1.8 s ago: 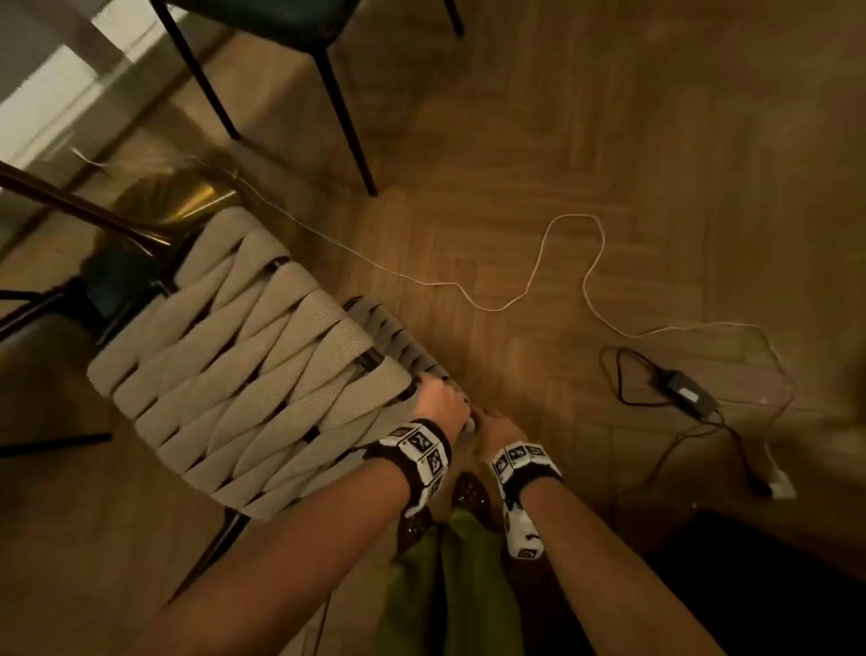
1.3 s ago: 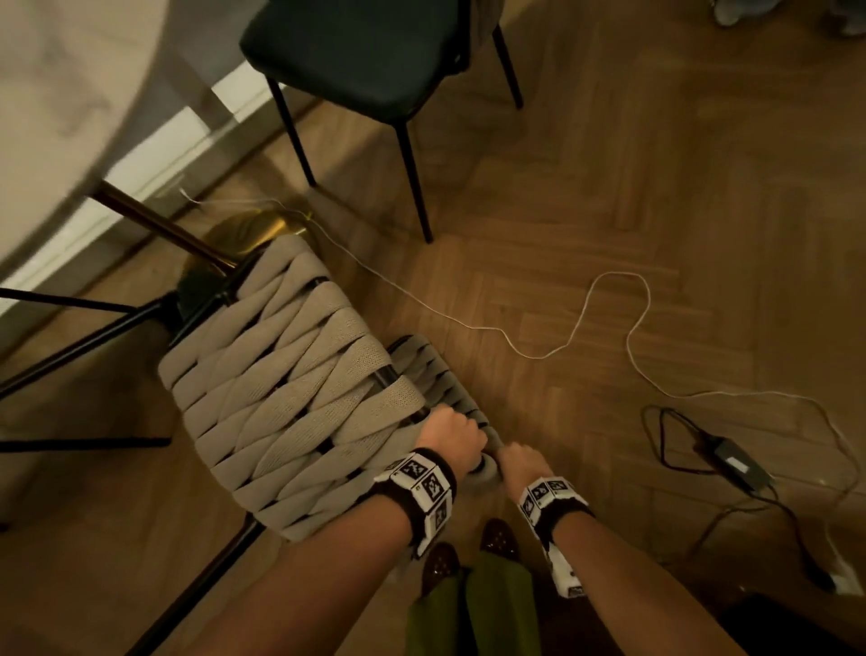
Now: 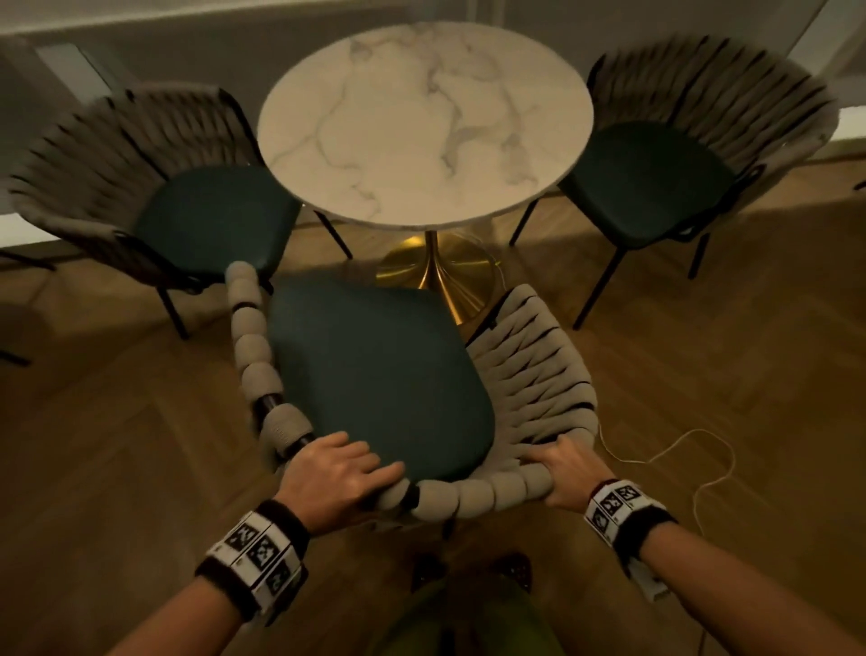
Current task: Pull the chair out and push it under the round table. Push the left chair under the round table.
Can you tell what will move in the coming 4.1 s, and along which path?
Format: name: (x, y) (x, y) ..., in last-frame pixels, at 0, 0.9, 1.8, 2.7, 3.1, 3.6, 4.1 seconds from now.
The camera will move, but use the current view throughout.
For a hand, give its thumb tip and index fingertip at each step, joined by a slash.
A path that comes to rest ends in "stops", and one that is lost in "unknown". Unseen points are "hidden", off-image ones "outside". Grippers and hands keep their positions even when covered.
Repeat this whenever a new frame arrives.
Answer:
woven gray chair with green seat: (392, 392) (442, 395) (442, 389) (446, 341) (452, 337) (454, 329) (454, 329)
left hand: (389, 507)/(401, 472) (313, 546)/(345, 508) (319, 514)/(319, 461) (348, 410)/(340, 370) (339, 410)/(335, 366) (152, 357)/(150, 332) (39, 264)/(37, 239)
right hand: (532, 491)/(518, 462) (490, 524)/(478, 500) (532, 512)/(533, 458) (541, 393)/(535, 364) (524, 406)/(518, 383) (221, 314)/(224, 298) (76, 251)/(83, 235)

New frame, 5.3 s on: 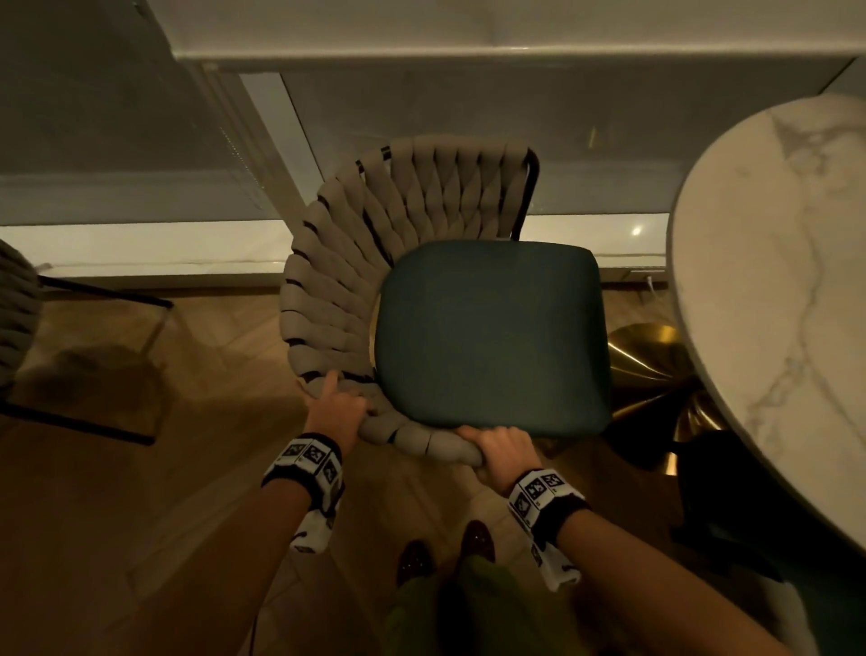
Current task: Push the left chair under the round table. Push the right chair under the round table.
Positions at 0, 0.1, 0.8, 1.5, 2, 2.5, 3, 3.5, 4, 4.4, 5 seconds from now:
woven gray chair with green seat: (460, 325) (464, 327) (478, 328) (496, 363) (537, 390) stops
left hand: (363, 419)/(378, 413) (369, 424)/(384, 417) (393, 440)/(402, 425) (434, 538)/(434, 474) outside unknown
right hand: (471, 463)/(454, 433) (482, 467)/(463, 438) (509, 473)/(483, 444) (550, 589)/(528, 521) outside unknown

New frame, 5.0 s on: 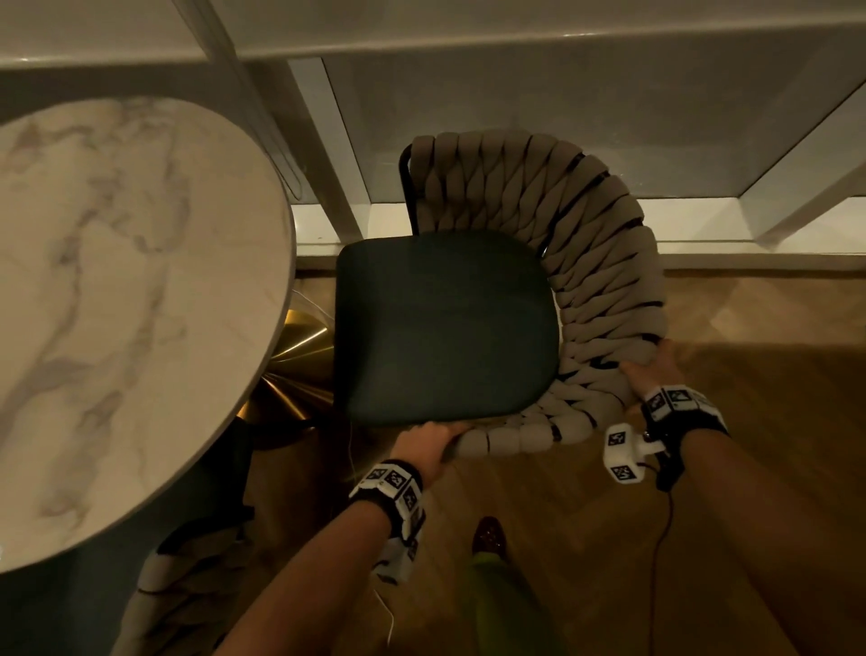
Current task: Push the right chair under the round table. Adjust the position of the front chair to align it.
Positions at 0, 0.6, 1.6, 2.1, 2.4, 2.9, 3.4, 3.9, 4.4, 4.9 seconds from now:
woven gray chair with green seat: (135, 575) (135, 575) (135, 575) (135, 575) (45, 631) (55, 628) (60, 621) (58, 629) stops
woven gray chair with green seat: (476, 311) (462, 303) (416, 357) stops
left hand: (450, 453)/(474, 419) (421, 436)/(440, 405) (225, 650)/(237, 596) outside outside outside outside outside outside outside
right hand: (621, 365)/(659, 343) (590, 360)/(629, 338) (478, 520)/(524, 492) outside/(190, 638) outside/(117, 650) outside/(101, 655) outside outside outside outside

